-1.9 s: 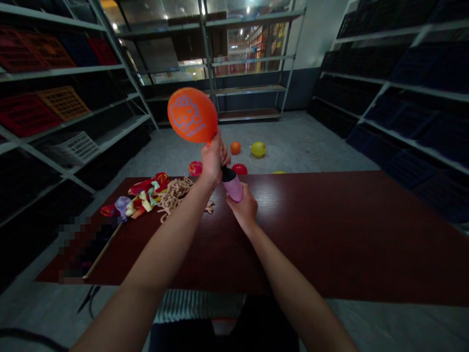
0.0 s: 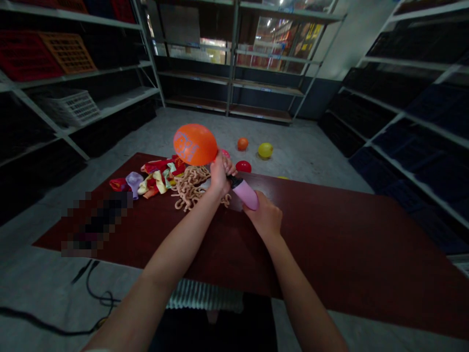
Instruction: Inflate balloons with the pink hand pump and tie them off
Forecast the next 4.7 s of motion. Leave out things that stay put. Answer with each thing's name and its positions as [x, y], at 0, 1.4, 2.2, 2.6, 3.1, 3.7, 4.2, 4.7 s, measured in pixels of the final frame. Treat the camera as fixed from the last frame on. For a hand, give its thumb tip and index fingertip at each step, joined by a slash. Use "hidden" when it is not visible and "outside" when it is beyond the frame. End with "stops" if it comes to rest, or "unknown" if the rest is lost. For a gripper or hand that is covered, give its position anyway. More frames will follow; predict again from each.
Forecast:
orange Hello Kitty balloon: [195, 145] [158, 141] [150, 133] [135, 133] [150, 129] [177, 126] [164, 127] [75, 54]
pink hand pump: [243, 192] [234, 195] [216, 188] [244, 194] [249, 195] [234, 180] stops
left hand: [218, 143]/[223, 166] [174, 124]/[180, 149] [174, 124]/[176, 147] [166, 125]/[172, 145] [178, 116]/[184, 144] [206, 125]/[212, 152] [199, 123]/[207, 151] [151, 74]/[168, 114]
right hand: [246, 203]/[252, 193] [242, 190]/[221, 203] [221, 179]/[209, 193] [251, 197]/[243, 190] [252, 199]/[245, 192] [232, 192]/[237, 178] stops

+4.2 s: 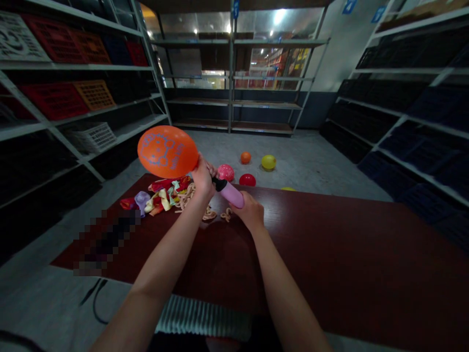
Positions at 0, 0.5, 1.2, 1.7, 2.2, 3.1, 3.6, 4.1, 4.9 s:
orange Hello Kitty balloon: [168, 152] [101, 106] [202, 111] [163, 143] [79, 138] [205, 106] [157, 155] [157, 140] [156, 113]
pink hand pump: [229, 193] [230, 195] [241, 190] [228, 192] [221, 200] [237, 190] [224, 198] [218, 200] [233, 192]
left hand: [198, 145]/[206, 169] [157, 112]/[171, 141] [231, 127]/[230, 149] [194, 148]/[196, 165] [138, 141]/[146, 154] [232, 126]/[228, 149] [195, 150]/[200, 174] unknown
right hand: [233, 204]/[237, 195] [235, 204]/[238, 194] [238, 200]/[245, 195] [233, 203]/[239, 195] [229, 206]/[233, 198] [233, 201]/[240, 197] [228, 208]/[233, 200] [227, 211]/[230, 201] [233, 204]/[240, 197]

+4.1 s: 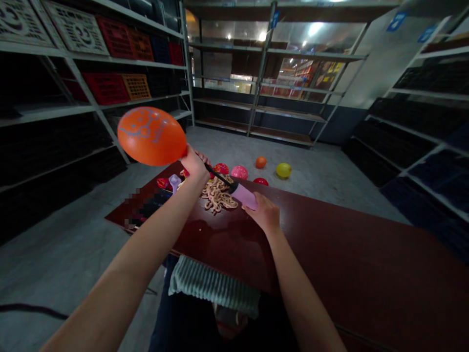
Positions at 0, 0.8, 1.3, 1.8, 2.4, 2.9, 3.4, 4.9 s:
orange Hello Kitty balloon: [205, 131] [209, 108] [180, 125] [151, 141] [169, 71] [240, 111] hidden [242, 113]
pink hand pump: [240, 194] [257, 187] [247, 193] [237, 195] [250, 188] [259, 185] [240, 191] [260, 186]
right hand: [247, 205]/[251, 196] [254, 199]/[260, 194] [250, 202]/[255, 195] [241, 205]/[245, 197] [246, 200]/[252, 192] [252, 197]/[259, 192] [243, 201]/[249, 195] [252, 198]/[258, 193]

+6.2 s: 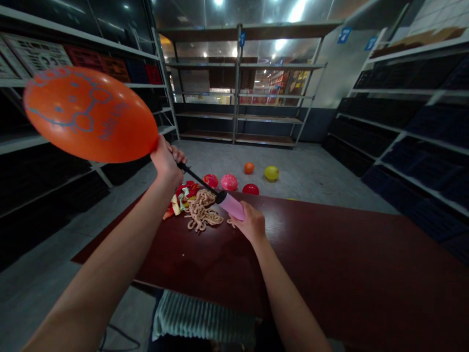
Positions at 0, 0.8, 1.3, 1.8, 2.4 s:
orange Hello Kitty balloon: [91, 114] [192, 149] [114, 158] [71, 106] [194, 133]
pink hand pump: [228, 202] [240, 197] [225, 209] [222, 208] [237, 200]
left hand: [162, 136]/[168, 152] [222, 157]/[223, 173] [169, 163]/[174, 174] [157, 131]/[165, 151] [221, 152]/[223, 170]
right hand: [232, 214]/[238, 203] [240, 208]/[247, 201] [231, 217]/[236, 207] [226, 219]/[231, 210] [233, 211]/[241, 205]

